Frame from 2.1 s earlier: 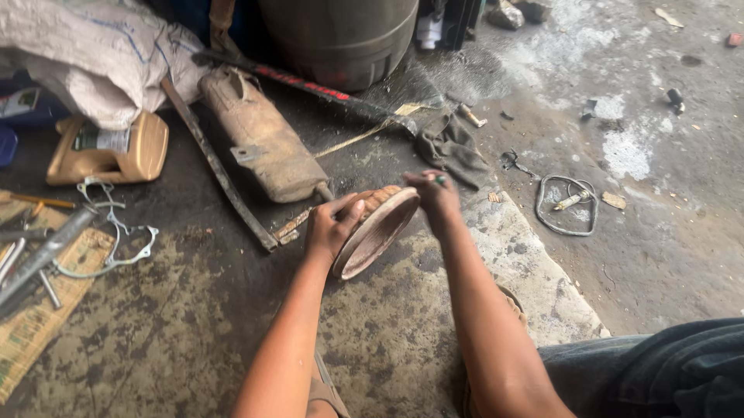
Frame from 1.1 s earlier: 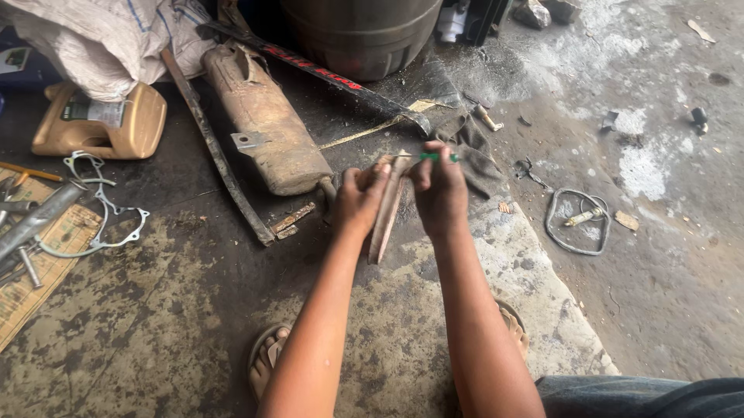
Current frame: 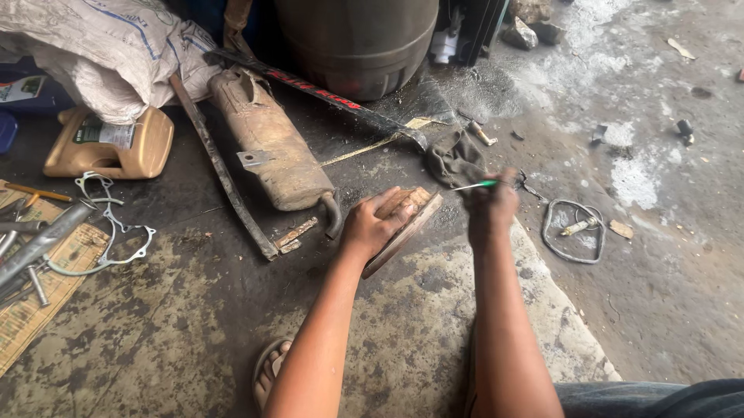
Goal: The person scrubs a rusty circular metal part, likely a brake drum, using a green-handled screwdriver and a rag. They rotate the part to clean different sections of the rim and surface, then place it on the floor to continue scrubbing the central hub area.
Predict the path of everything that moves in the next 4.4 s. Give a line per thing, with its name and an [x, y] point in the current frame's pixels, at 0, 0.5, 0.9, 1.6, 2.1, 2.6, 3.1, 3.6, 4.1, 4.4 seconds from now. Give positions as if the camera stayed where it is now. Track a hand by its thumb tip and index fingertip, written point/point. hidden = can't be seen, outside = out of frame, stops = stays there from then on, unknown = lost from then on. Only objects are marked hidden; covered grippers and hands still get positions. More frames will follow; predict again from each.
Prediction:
rusty brake drum: [401, 229] [403, 231] [401, 230] [395, 230] [394, 226] stops
green-handled screwdriver: [481, 185] [454, 195] [469, 198] [452, 197] [447, 193] [441, 195] [446, 195] [439, 186] [414, 207] [464, 184]
left hand: [412, 210]/[395, 190] [413, 215]/[397, 193] [414, 215]/[399, 193] [409, 206]/[396, 185] [399, 194]/[386, 184] [402, 192]/[385, 185] [399, 189]/[381, 182] [390, 190]/[374, 186] [396, 193]/[378, 183] [393, 194]/[380, 185]
right hand: [505, 172]/[480, 185] [484, 178]/[466, 188] [500, 185]/[478, 194] [480, 183]/[462, 194] [469, 181]/[452, 190] [461, 184]/[445, 195] [466, 187]/[449, 191] [449, 176]/[437, 186] [424, 195]/[415, 208] [483, 177]/[472, 185]

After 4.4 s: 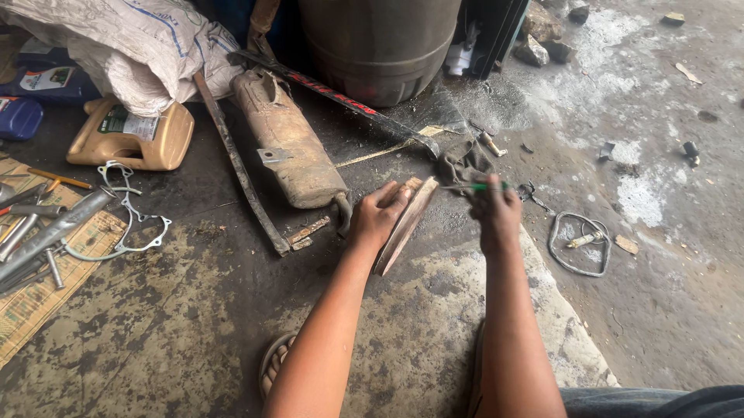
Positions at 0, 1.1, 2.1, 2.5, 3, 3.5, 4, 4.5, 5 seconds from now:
rusty brake drum: [402, 223] [422, 239] [376, 263] [374, 263] [377, 264] [375, 265] [376, 254] [372, 245] [370, 252]
green-handled screwdriver: [475, 187] [472, 226] [471, 209] [463, 230] [469, 229] [428, 215] [404, 224] [398, 219] [395, 222]
rusty exhaust muffler: [288, 139] [288, 139] [288, 139] [288, 139] [288, 139] [288, 139] [288, 130] [286, 123] [310, 127]
left hand: [407, 193]/[394, 185] [423, 224]/[415, 208] [401, 253]/[405, 239] [397, 259]/[406, 243] [393, 264]/[396, 254] [384, 263]/[403, 248] [309, 177]/[302, 184] [305, 157]/[301, 168] [351, 152]/[349, 178]
right hand: [494, 181]/[482, 188] [479, 208]/[467, 224] [461, 207]/[464, 212] [466, 209]/[459, 215] [475, 213]/[469, 219] [422, 212]/[424, 222] [401, 227]/[406, 230] [396, 222]/[399, 222] [393, 225]/[398, 228]

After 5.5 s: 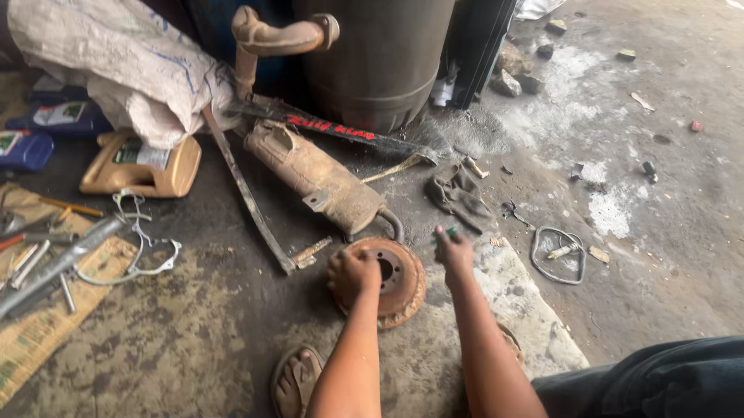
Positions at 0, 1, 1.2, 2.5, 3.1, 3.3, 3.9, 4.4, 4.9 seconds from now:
rusty brake drum: [378, 282] [376, 312] [373, 293] [354, 281] stops
green-handled screwdriver: [450, 233] [425, 254] [415, 246] hidden hidden hidden hidden hidden hidden
left hand: [366, 252]/[347, 254] [368, 296]/[373, 272] [365, 274]/[376, 257] [349, 259]/[340, 243] stops
right hand: [437, 229]/[437, 237] [427, 262]/[432, 261] [418, 253]/[418, 251] [395, 272]/[395, 269] [397, 270]/[396, 268] stops

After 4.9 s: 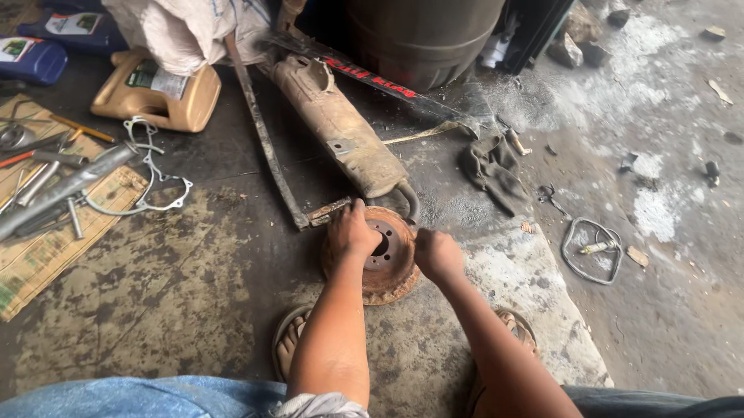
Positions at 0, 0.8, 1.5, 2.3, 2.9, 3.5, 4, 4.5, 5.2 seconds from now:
right hand: [422, 242]/[420, 241] [416, 239]/[417, 238] [419, 250]/[418, 246] [413, 251]/[416, 248] [420, 265]/[418, 255] [415, 257]/[417, 251] [416, 251]/[414, 244] [426, 245]/[417, 231] [417, 233]/[412, 229]

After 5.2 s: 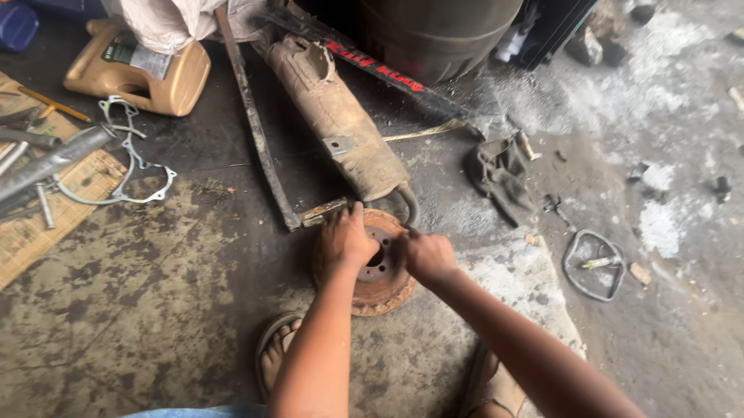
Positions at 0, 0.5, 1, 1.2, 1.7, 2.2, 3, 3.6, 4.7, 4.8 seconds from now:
green-handled screwdriver: hidden hidden hidden hidden [423, 212] [422, 240] hidden hidden hidden hidden
left hand: [369, 243]/[356, 207] [369, 241]/[357, 207] [364, 242]/[357, 207] [364, 238]/[360, 209] [365, 238]/[353, 210] [362, 263]/[350, 228] [349, 236]/[328, 214] [350, 232]/[332, 213] stops
right hand: [411, 249]/[406, 243] [407, 241]/[395, 237] [407, 232]/[392, 224] [421, 230]/[405, 226] [423, 220]/[417, 211] [416, 241]/[413, 236] [402, 240]/[402, 238] [407, 238]/[410, 233] stops

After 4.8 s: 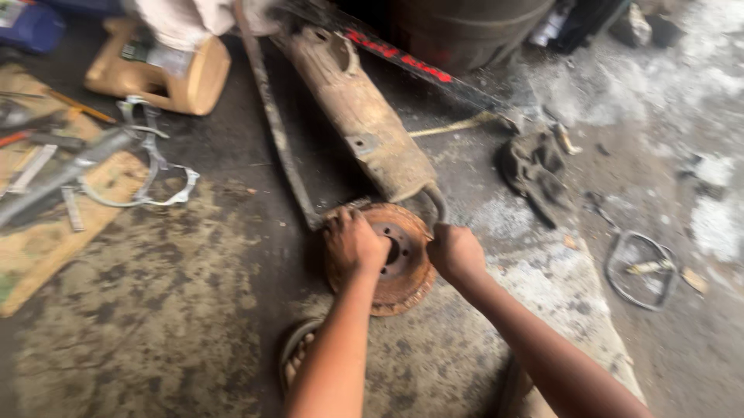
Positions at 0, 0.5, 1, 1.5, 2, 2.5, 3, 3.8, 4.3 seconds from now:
rusty brake drum: [380, 258] [378, 255] [374, 256] [381, 261] [373, 255] [380, 257] [373, 256] [387, 274] [380, 256]
green-handled screwdriver: hidden hidden hidden hidden hidden hidden hidden [447, 227] [440, 243]
left hand: [374, 235]/[352, 212] [372, 235]/[355, 215] [374, 236]/[355, 216] [372, 238]/[354, 216] [373, 235]/[353, 214] [370, 234]/[352, 212] [371, 235]/[352, 216] [384, 244]/[394, 222] [370, 231]/[361, 206]
right hand: [432, 241]/[433, 240] [432, 239]/[428, 234] [425, 233]/[420, 225] [426, 229]/[422, 226] [424, 221]/[424, 223] [422, 226]/[421, 224] [420, 217]/[416, 216] [455, 232]/[454, 229] [445, 245]/[449, 256]

